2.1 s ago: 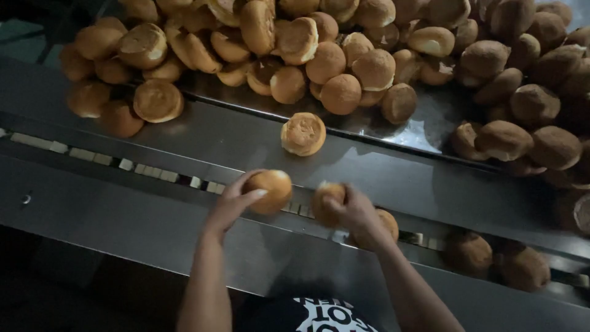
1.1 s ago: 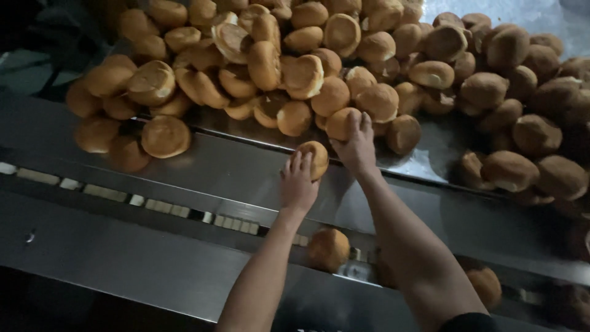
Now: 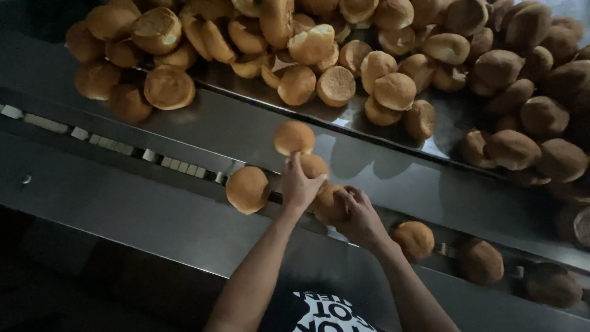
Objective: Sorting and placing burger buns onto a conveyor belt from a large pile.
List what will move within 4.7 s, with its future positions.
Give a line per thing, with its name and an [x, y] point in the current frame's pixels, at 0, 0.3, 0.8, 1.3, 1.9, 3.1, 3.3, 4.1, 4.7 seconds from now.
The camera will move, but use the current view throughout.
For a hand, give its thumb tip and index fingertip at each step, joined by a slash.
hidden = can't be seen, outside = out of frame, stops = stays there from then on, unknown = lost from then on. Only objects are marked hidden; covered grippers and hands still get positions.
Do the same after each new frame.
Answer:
golden burger bun: [248, 189] [248, 189] [248, 189] [248, 189] [399, 228] [509, 248] [509, 248] hidden hidden
golden burger bun: [330, 203] [351, 219] [371, 234] [371, 234] [371, 234] [371, 234] hidden hidden hidden
golden burger bun: [312, 169] [314, 171] [323, 206] [216, 187] [270, 189] [378, 200] stops
golden burger bun: [294, 138] [294, 138] [334, 179] [327, 205] [459, 194] [459, 194] [459, 194] [459, 194] hidden
golden burger bun: [297, 85] [297, 85] [297, 85] [297, 85] [297, 85] [303, 87] [295, 122] [382, 124] [382, 124]
golden burger bun: [420, 120] [420, 120] [420, 120] [420, 120] [420, 120] [435, 97] [418, 135] [420, 156] [420, 156]
golden burger bun: [312, 44] [312, 44] [312, 44] [312, 44] [312, 44] [312, 44] [312, 44] [312, 44] [314, 84]
golden burger bun: [395, 91] [395, 91] [395, 91] [395, 91] [395, 91] [395, 91] [395, 91] [395, 91] [398, 104]
left hand: [326, 173]/[298, 152] [324, 181]/[309, 151] [333, 226]/[328, 190] [230, 186]/[196, 173] [270, 187]/[253, 172] [298, 110]/[281, 88] [285, 144]/[268, 123] [306, 148]/[290, 119] [310, 103]/[304, 90]
right hand: [335, 226]/[334, 189] [352, 241]/[356, 206] [328, 178]/[341, 154] [330, 213]/[337, 177] [378, 238]/[399, 216] [415, 125]/[439, 109] [399, 159]/[405, 151] [386, 127]/[414, 110] [386, 120]/[407, 99]

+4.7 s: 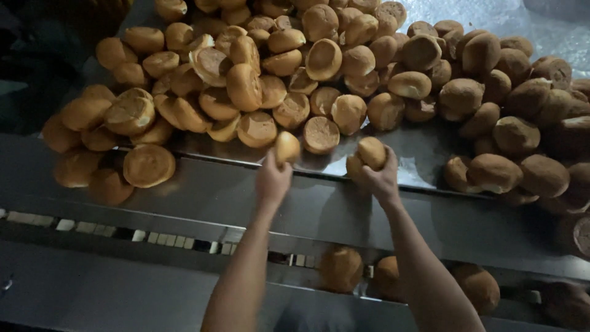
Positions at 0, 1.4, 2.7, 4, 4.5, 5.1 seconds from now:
golden burger bun: [287, 148] [282, 271] [282, 271] [282, 271] hidden hidden
golden burger bun: [372, 152] [368, 268] hidden hidden hidden hidden
golden burger bun: [358, 167] [247, 290] outside outside outside hidden
golden burger bun: [321, 135] [321, 135] [320, 128] [265, 261] [317, 276] [354, 279]
golden burger bun: [385, 111] [385, 111] [381, 103] [336, 281] stops
golden burger bun: [348, 113] [348, 113] [348, 113] [348, 113] [247, 255] [277, 263]
left hand: [286, 165]/[278, 153] [266, 275]/[230, 241] [321, 155]/[322, 129] [248, 255]/[246, 246] [233, 261]/[228, 250] [270, 277]/[255, 258]
right hand: [363, 169]/[380, 146] [367, 306]/[376, 262] [367, 124]/[385, 92] [323, 248]/[331, 216] [321, 276]/[314, 267] [353, 280]/[349, 271]

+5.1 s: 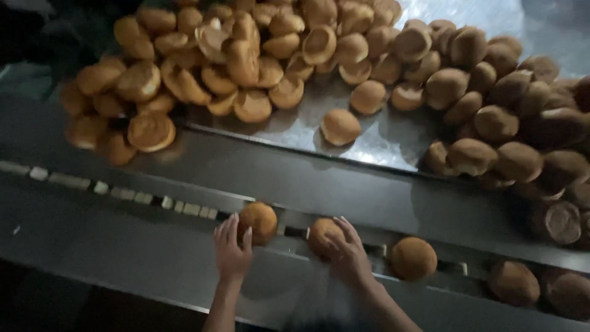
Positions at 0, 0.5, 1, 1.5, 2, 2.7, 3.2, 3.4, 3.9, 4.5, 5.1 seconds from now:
golden burger bun: [325, 238] [366, 242] hidden hidden hidden hidden hidden hidden hidden hidden hidden
golden burger bun: [257, 223] [301, 228] [314, 226] [314, 226] [314, 226] hidden hidden hidden hidden hidden hidden
golden burger bun: [340, 127] [335, 124] [251, 215] [289, 224] [289, 224] hidden hidden hidden hidden hidden hidden
golden burger bun: [151, 131] [151, 131] [150, 130] [251, 193] [286, 229] [320, 229] hidden hidden hidden hidden hidden
golden burger bun: [117, 148] [117, 148] [117, 148] [117, 148] [109, 145] [249, 214] [300, 225] [299, 222] [299, 222] [299, 222] hidden
golden burger bun: [242, 63] [242, 63] [242, 63] [242, 63] [242, 63] [242, 63] [268, 103] [282, 175] [287, 235] [315, 233] hidden
golden burger bun: hidden [240, 32] [240, 32] [240, 32] [240, 32] [240, 32] [246, 67] [243, 146] [210, 205] [256, 212] [278, 162]
left hand: [249, 233]/[238, 217] [293, 230]/[290, 216] [166, 139]/[135, 118] [226, 198]/[233, 199] [123, 143]/[97, 135] [259, 216]/[253, 227] [254, 197]/[250, 197] [242, 193]/[240, 193] [213, 205]/[202, 188] [279, 228]/[267, 210] [252, 121]/[249, 100]
right hand: [328, 245]/[325, 237] [331, 131]/[347, 107] [264, 227]/[249, 205] [277, 233]/[296, 190] [279, 241]/[280, 210] [242, 99]/[254, 67] [260, 96]/[275, 76] [276, 173]/[273, 155] [294, 237]/[295, 210] [309, 254]/[311, 230] [278, 111]/[280, 85]

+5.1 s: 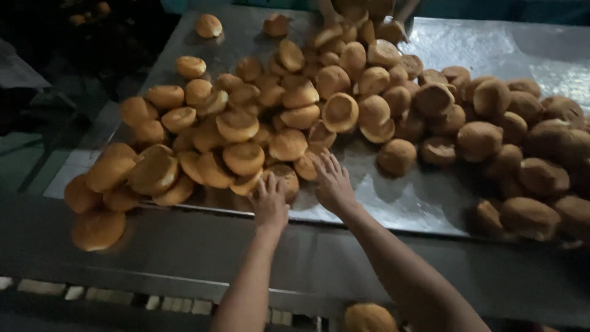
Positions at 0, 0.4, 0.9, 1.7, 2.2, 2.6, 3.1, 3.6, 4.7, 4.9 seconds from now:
golden burger bun: [279, 183] [296, 223] [328, 320] outside outside outside outside outside hidden hidden
golden burger bun: [311, 163] [327, 204] outside outside outside outside outside outside hidden hidden
golden burger bun: hidden [347, 193] [347, 193] [347, 193] [354, 210] [354, 300] outside outside outside outside
golden burger bun: hidden [253, 221] [253, 221] [253, 221] [242, 229] [244, 238] [267, 240] [280, 327] outside outside
golden burger bun: hidden hidden [291, 200] [291, 200] [291, 200] [291, 200] [291, 200] [291, 200] [305, 210] [314, 240]
left hand: [286, 205]/[280, 182] [299, 244]/[289, 222] [280, 287]/[286, 284] [308, 295]/[301, 283] [280, 245]/[263, 212] [271, 236]/[263, 221] [273, 256]/[260, 239] [270, 314]/[270, 304] [306, 221]/[311, 200] [310, 248]/[311, 226]
right hand: [315, 192]/[314, 164] [326, 220]/[329, 195] [402, 297]/[380, 284] [411, 282]/[416, 264] [369, 237]/[383, 210] [378, 329]/[374, 303] outside outside outside outside

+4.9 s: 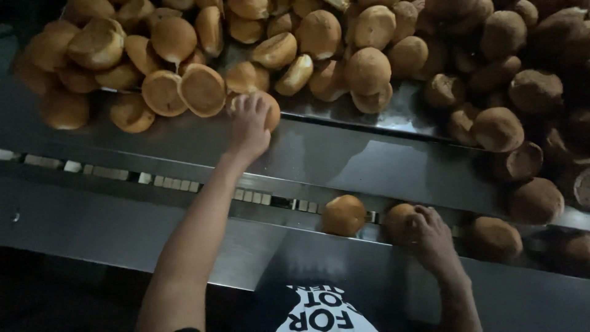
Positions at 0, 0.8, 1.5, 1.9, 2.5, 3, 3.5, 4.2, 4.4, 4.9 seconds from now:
golden burger bun: [402, 223] [479, 239] [479, 239] hidden hidden hidden hidden hidden hidden hidden
golden burger bun: [258, 111] [316, 184] [303, 192] [253, 215] [289, 226] [289, 226] [289, 226] hidden hidden hidden
golden burger bun: [245, 77] [314, 150] [341, 202] [332, 239] [374, 242] [374, 242] [374, 242] hidden hidden hidden
golden burger bun: [203, 89] [203, 89] [203, 89] [203, 89] [206, 110] [201, 128] [202, 217] [263, 202] stops
golden burger bun: [368, 71] [368, 71] [368, 71] [368, 71] [365, 66] [323, 145] [290, 215] [356, 217] stops
golden burger bun: [372, 98] [372, 98] [372, 98] [372, 98] [372, 98] [372, 98] [372, 98] [361, 94] [366, 106] [279, 201]
golden burger bun: hidden [282, 80] [282, 80] [282, 80] [282, 80] [282, 80] [282, 80] [282, 80] [281, 79] [231, 108]
left hand: [266, 130]/[268, 108] [305, 156]/[307, 148] [304, 209]/[324, 187] [274, 215]/[269, 188] [237, 139]/[214, 109] [211, 133]/[196, 128] [210, 206]/[202, 194] [274, 136]/[269, 114] [285, 110]/[280, 77] [237, 124]/[229, 113]
right hand: [411, 242]/[409, 218] [314, 189]/[317, 163] [333, 209]/[343, 176] [321, 236]/[319, 207] [348, 88]/[377, 52] [334, 164]/[346, 130] [301, 235]/[295, 202] [350, 116]/[367, 85] [362, 116]/[382, 99] [288, 212]/[293, 186]

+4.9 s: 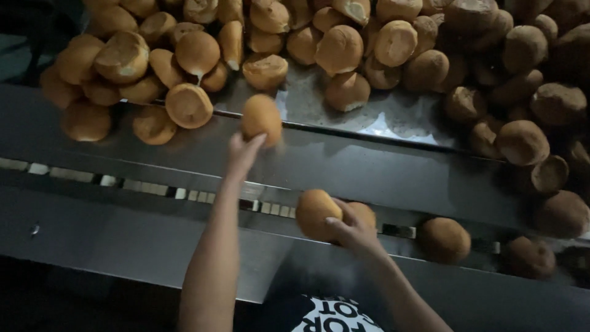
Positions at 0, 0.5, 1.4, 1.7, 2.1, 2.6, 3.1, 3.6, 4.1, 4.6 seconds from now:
golden burger bun: [318, 215] [264, 221] [469, 243] [469, 243] [469, 243] [469, 243] [469, 243] [469, 243] hidden hidden
golden burger bun: [261, 120] [186, 215] [515, 283] stops
golden burger bun: [522, 142] [522, 142] [542, 145] [552, 145] [503, 243] outside outside outside hidden hidden
golden burger bun: [348, 91] [348, 91] [348, 91] [348, 91] [348, 91] [364, 96] [278, 144] [301, 226] [351, 258] [351, 258]
golden burger bun: hidden hidden [574, 216] [574, 216] [574, 216] [554, 191] [432, 175] [381, 257] [425, 288] [425, 288]
golden burger bun: hidden hidden hidden [571, 180] [571, 180] [494, 171] [337, 144] [337, 144] [335, 144] [256, 179]
golden burger bun: hidden hidden [500, 135] [500, 135] [500, 135] [500, 135] [500, 135] [500, 135] [386, 109] [358, 171]
left hand: [264, 135]/[254, 125] [179, 207]/[173, 203] [242, 189]/[228, 174] [282, 146]/[272, 127] [369, 119]/[359, 87] [358, 113]/[360, 85] [267, 156]/[258, 133] [292, 228]/[292, 200] [346, 176]/[347, 143] [248, 179]/[234, 175]
right hand: [319, 224]/[322, 198] [273, 211]/[280, 193] [527, 153]/[566, 145] [513, 155]/[551, 140] [451, 249]/[482, 228] [495, 191]/[516, 168] [374, 182]/[376, 154] [339, 240]/[338, 217] [374, 138]/[388, 103] [360, 171]/[369, 158]

